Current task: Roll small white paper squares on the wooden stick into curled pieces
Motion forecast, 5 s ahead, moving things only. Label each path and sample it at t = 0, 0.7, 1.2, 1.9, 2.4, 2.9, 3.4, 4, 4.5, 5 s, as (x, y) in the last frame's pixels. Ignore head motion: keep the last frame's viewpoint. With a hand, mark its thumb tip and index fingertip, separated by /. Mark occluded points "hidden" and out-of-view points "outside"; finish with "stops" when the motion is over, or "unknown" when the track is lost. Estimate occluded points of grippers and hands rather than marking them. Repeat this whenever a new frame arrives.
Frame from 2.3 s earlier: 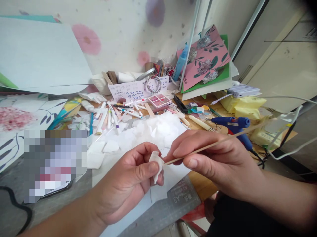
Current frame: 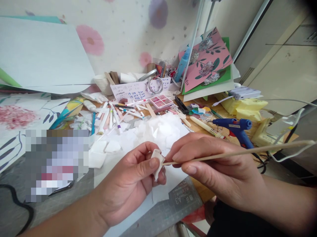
right hand: (181, 170)/(173, 169) (181, 167)/(171, 167) (182, 169)/(172, 169) (182, 171)/(174, 172) (181, 172)/(175, 173) (180, 172)/(174, 173) (180, 170)/(173, 172) (181, 169)/(171, 167) (181, 170)/(173, 176) (181, 170)/(171, 171)

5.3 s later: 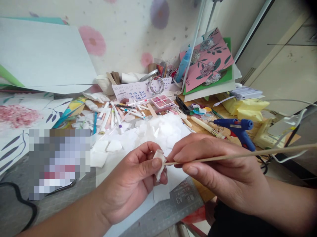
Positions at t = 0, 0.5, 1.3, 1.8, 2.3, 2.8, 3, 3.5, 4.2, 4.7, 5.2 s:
flat wooden stick: (240, 155) (238, 152) (216, 134) (208, 130) (210, 132) (222, 138) (225, 139) (225, 142) (225, 144) (228, 147) (230, 147)
layered white paper square: (160, 165) (160, 164) (164, 162) (163, 166) (165, 169) (159, 168) (160, 169) (161, 172) (164, 176) (167, 181) (169, 187)
left hand: (166, 159)/(160, 156) (167, 157)/(161, 154) (165, 166)/(161, 154) (164, 165)/(161, 169) (165, 165)/(160, 165) (165, 167)/(167, 174) (169, 168)/(169, 177) (172, 170)/(171, 180) (173, 176)/(173, 182) (177, 180)/(175, 179) (177, 184)/(176, 182)
right hand: (184, 170)/(174, 171) (180, 166)/(175, 168) (181, 152)/(176, 154) (182, 145)/(178, 147) (180, 150)/(179, 156) (188, 158)/(183, 160) (188, 161)/(183, 165) (184, 168)/(180, 170) (184, 169)/(180, 171) (188, 172)/(182, 174) (192, 173)/(185, 173)

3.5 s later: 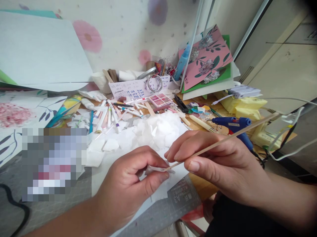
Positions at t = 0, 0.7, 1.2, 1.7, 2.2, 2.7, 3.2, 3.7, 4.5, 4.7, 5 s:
flat wooden stick: (224, 140) (224, 142) (227, 145) (228, 145) (227, 148) stops
layered white paper square: (158, 171) (161, 176) (164, 181) (166, 187) (167, 194) stops
left hand: (169, 169)/(169, 179) (171, 176)/(170, 181) (174, 179)/(173, 179) (174, 184)/(174, 182) (177, 191)/(172, 191) (176, 191)/(172, 191) (177, 194)/(173, 196) stops
right hand: (182, 167)/(177, 169) (182, 168)/(177, 170) (185, 172)/(179, 173) (189, 172)/(182, 172) (188, 178)/(181, 181) (188, 180)/(182, 183) (190, 181)/(184, 184) (191, 182)/(182, 185) (189, 179)/(181, 181) (189, 179)/(180, 182) (187, 182)/(181, 185)

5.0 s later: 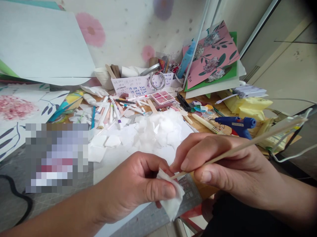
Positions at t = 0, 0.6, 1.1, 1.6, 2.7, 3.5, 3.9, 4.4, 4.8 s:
flat wooden stick: (237, 148) (240, 148) (235, 147) (233, 147) (210, 149) (201, 135) (201, 128) (215, 122) (204, 135)
layered white paper square: (171, 193) (171, 191) (170, 196) (169, 194) (161, 175) (155, 163) (150, 156) (147, 142) (160, 159)
thin white tissue square: hidden hidden hidden hidden hidden hidden (164, 149) (180, 145) hidden
left hand: (184, 191)/(178, 192) (182, 188)/(178, 190) (173, 170)/(173, 189) (173, 168)/(171, 188) (163, 152)/(157, 175) (168, 167)/(162, 163) (155, 149)/(151, 163) (143, 133)/(150, 135) (168, 158)/(165, 162)
right hand: (193, 181)/(186, 183) (192, 180)/(186, 182) (189, 178)/(186, 181) (190, 180)/(188, 184) (174, 174)/(174, 181) (173, 153)/(176, 155) (177, 146)/(180, 147) (194, 135)/(192, 139) (179, 157)/(180, 159)

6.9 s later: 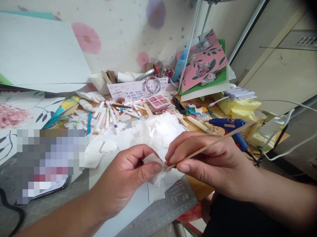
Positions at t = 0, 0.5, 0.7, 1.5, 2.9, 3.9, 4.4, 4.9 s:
flat wooden stick: (211, 145) (199, 139) (196, 139) (207, 126) (209, 142) (206, 143) (197, 147) (197, 147)
layered white paper square: (156, 169) (148, 169) (148, 169) hidden (154, 181) (157, 179) (155, 176) (155, 172)
thin white tissue square: hidden hidden (161, 157) (172, 153) hidden hidden hidden hidden
left hand: (164, 161)/(159, 166) (163, 165)/(155, 167) (160, 162)/(154, 174) unknown
right hand: (175, 168)/(172, 173) (172, 157)/(172, 163) (170, 161)/(170, 163) (190, 142)/(188, 144) (176, 164)/(173, 166) (174, 167)/(172, 169) (169, 171)/(167, 177) (166, 168)/(164, 171)

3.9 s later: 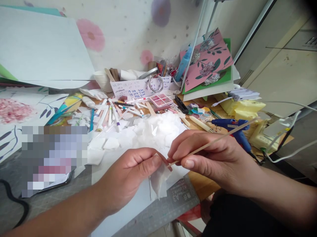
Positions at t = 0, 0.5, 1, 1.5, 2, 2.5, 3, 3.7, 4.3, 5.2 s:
flat wooden stick: (212, 142) (202, 146) (202, 146) (197, 135) (194, 125) (194, 113) (206, 126) (201, 133) (182, 130) (209, 122)
layered white paper square: (159, 178) (157, 174) (157, 170) (154, 170) (153, 170) (153, 170) (157, 172) (152, 151) (154, 156) (152, 152)
thin white tissue square: hidden hidden hidden (164, 154) (160, 144) (170, 129) hidden hidden hidden hidden
left hand: (163, 154)/(167, 174) (160, 154)/(157, 176) (159, 150)/(162, 168) (161, 154)/(156, 161) (149, 143)/(145, 153) (137, 131)/(136, 124) (151, 172)/(163, 168) (151, 144)/(150, 149) (156, 145)/(154, 145) (151, 162)/(157, 145)
right hand: (178, 165)/(177, 168) (173, 170)/(172, 175) (170, 166)/(168, 169) (175, 154)/(176, 159) (173, 136)/(177, 140) (177, 120)/(179, 124) (185, 137)/(185, 140) (181, 148)/(183, 154) (163, 144)/(164, 148) (182, 131)/(181, 133)

